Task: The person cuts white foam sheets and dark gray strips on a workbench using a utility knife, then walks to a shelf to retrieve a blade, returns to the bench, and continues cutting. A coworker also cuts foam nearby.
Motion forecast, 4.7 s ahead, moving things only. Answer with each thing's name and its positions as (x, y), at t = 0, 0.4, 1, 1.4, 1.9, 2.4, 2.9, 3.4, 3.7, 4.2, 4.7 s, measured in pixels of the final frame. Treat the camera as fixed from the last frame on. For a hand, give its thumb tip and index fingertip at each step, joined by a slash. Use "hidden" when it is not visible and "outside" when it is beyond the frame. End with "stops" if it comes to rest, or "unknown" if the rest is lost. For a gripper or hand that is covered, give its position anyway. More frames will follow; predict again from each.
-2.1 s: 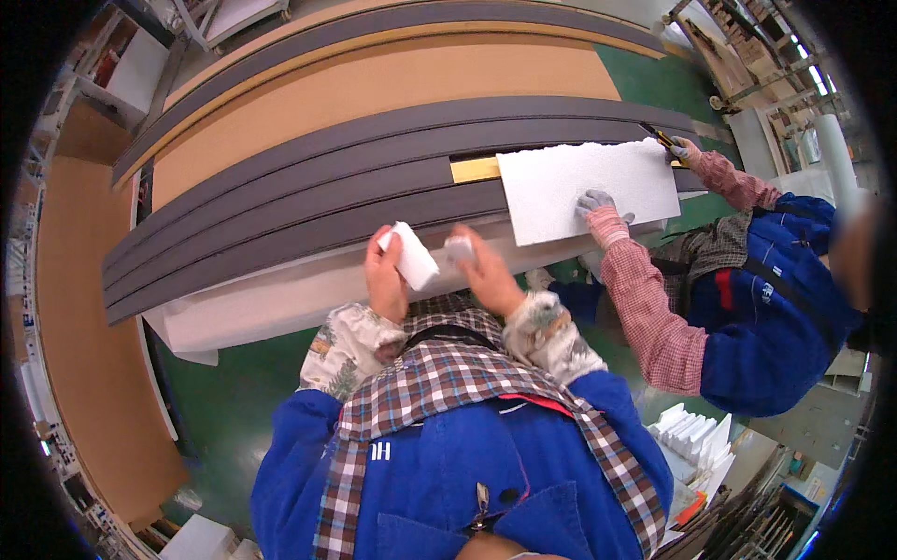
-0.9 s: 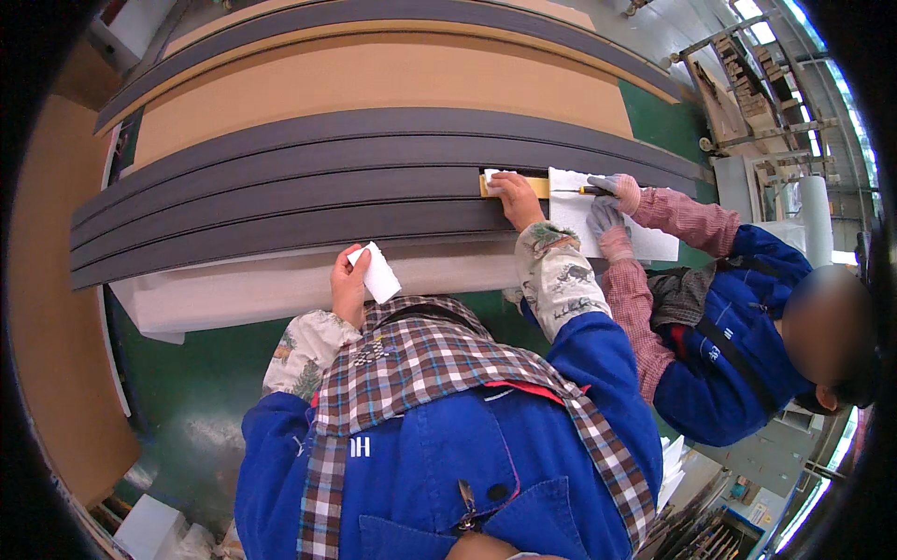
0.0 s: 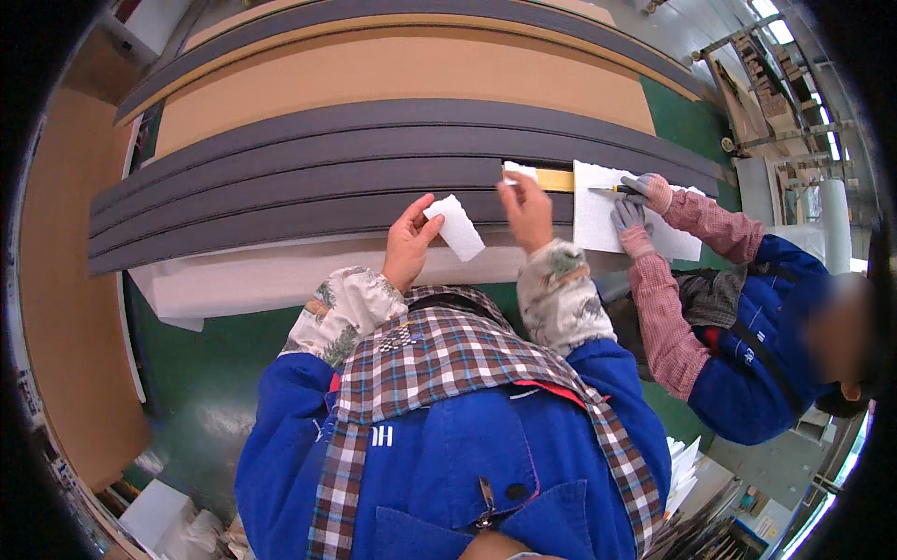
rectangular white foam piece: (455, 228) (523, 185) (538, 175) (539, 182) (531, 182) (542, 180) stops
left hand: (440, 218)/(432, 197) (453, 198)/(435, 167) (426, 196)/(411, 164) unknown
right hand: (498, 190)/(506, 180) (530, 206)/(535, 178) (546, 186)/(538, 164) (551, 192)/(541, 172) (535, 190)/(536, 169) (482, 197)/(502, 168) (485, 203)/(506, 172) (562, 183)/(591, 185) (559, 182)/(584, 185) (558, 184)/(576, 170) (552, 186)/(570, 172)

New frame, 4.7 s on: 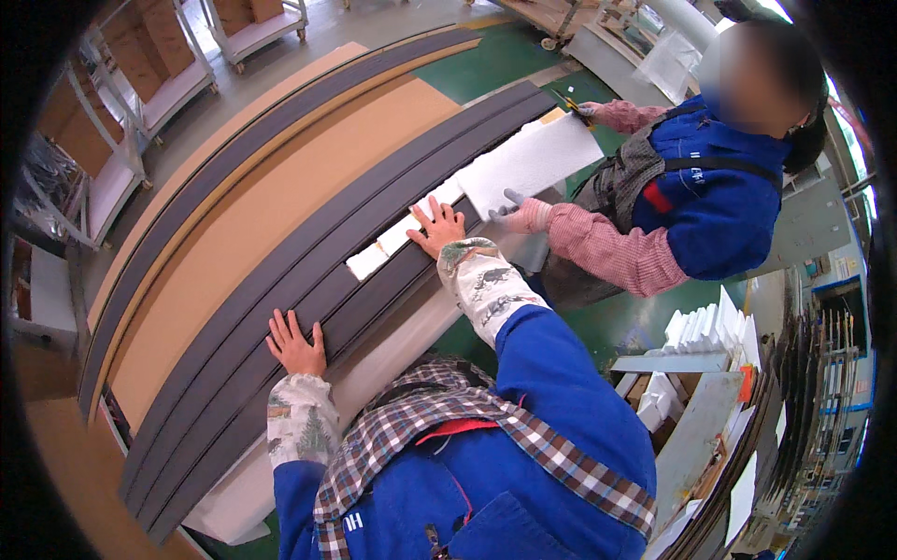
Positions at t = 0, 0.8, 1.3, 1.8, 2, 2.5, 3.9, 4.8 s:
right hand: (409, 233)/(415, 206) (390, 253)/(396, 227) (388, 258)/(396, 228) (373, 283)/(374, 254) stops

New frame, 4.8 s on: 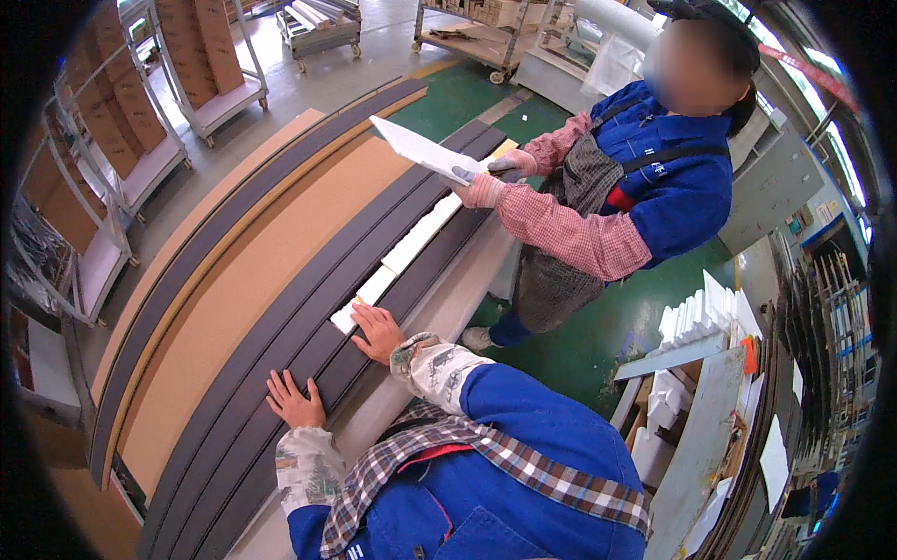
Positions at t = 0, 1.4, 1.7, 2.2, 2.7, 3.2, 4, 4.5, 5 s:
right hand: (356, 338)/(354, 313) (448, 241)/(455, 233) (424, 285)/(428, 271) (471, 311)/(480, 303) (424, 299)/(427, 289) (389, 289)/(398, 263) stops

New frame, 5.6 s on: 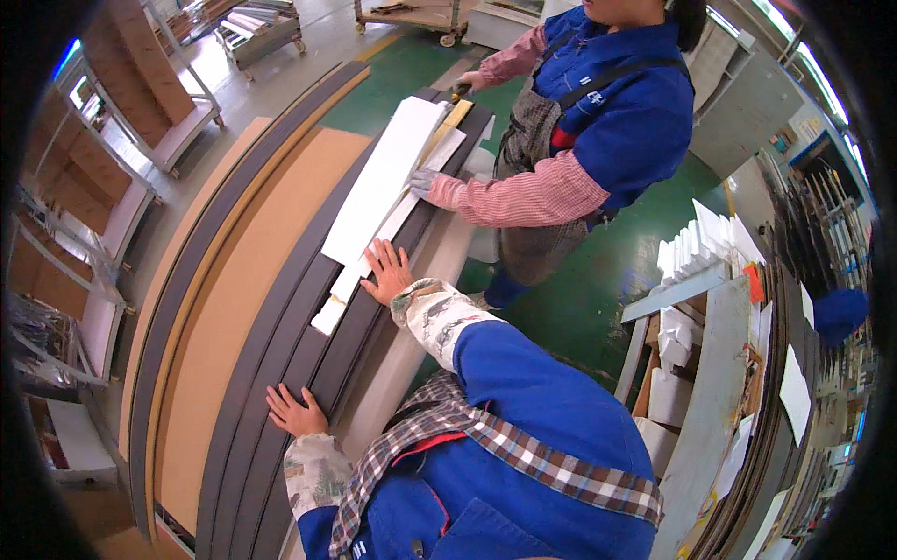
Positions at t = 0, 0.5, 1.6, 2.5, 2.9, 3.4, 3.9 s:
right hand: (364, 282)/(368, 248) (365, 282)/(368, 248) (372, 257)/(367, 239) (373, 255)/(368, 239) (370, 258)/(368, 239) (388, 239)/(377, 218) (391, 239)/(375, 222)

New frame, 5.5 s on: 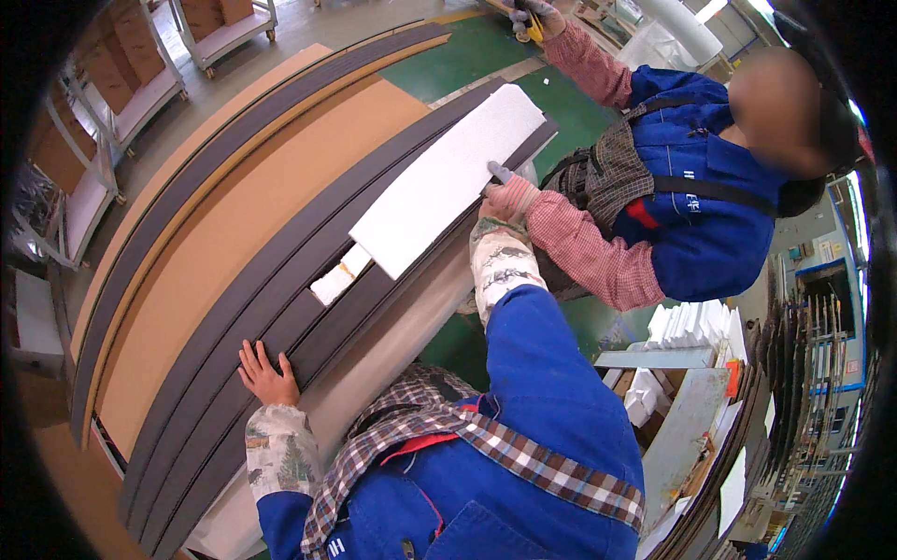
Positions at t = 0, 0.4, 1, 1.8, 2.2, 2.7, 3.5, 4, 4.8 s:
narrow white foam strip: hidden hidden hidden (531, 172) (539, 162) (454, 168) (438, 180) (440, 189) (440, 189)
right hand: (492, 191)/(486, 180) (488, 175)/(494, 176) (492, 180)/(492, 187) (515, 180)/(517, 177) (507, 177)/(507, 176) (419, 198)/(421, 201) (399, 214)/(396, 220) (397, 233)/(397, 239) (441, 291)/(438, 292)

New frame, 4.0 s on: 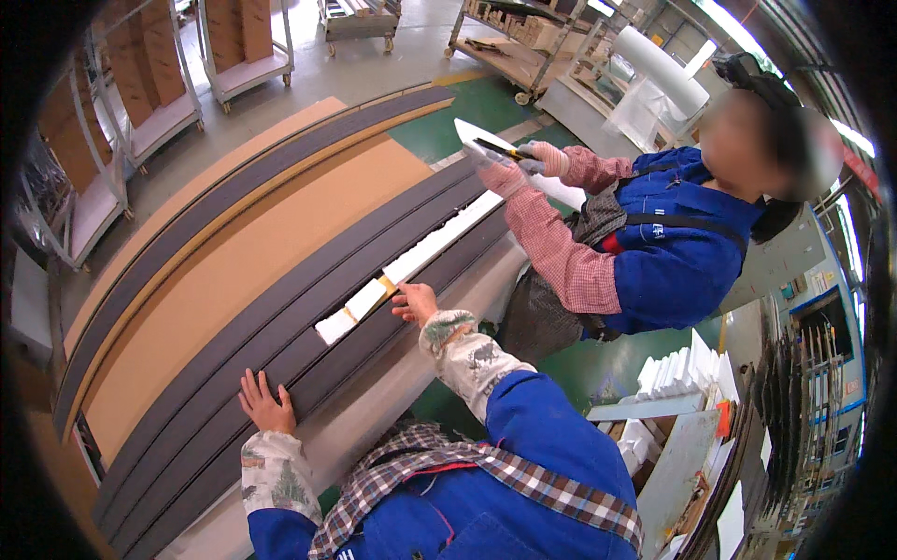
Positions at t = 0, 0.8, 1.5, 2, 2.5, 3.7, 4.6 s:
yellow and black utility knife: (509, 153) (509, 153) (509, 153) (509, 153) (509, 153) (517, 199) (520, 212)
right hand: (400, 283)/(400, 290) (439, 341)/(436, 343) (420, 364)/(417, 365) (419, 367)/(416, 369) (425, 352)/(422, 353) (521, 208)/(516, 199) (519, 209)/(516, 204)

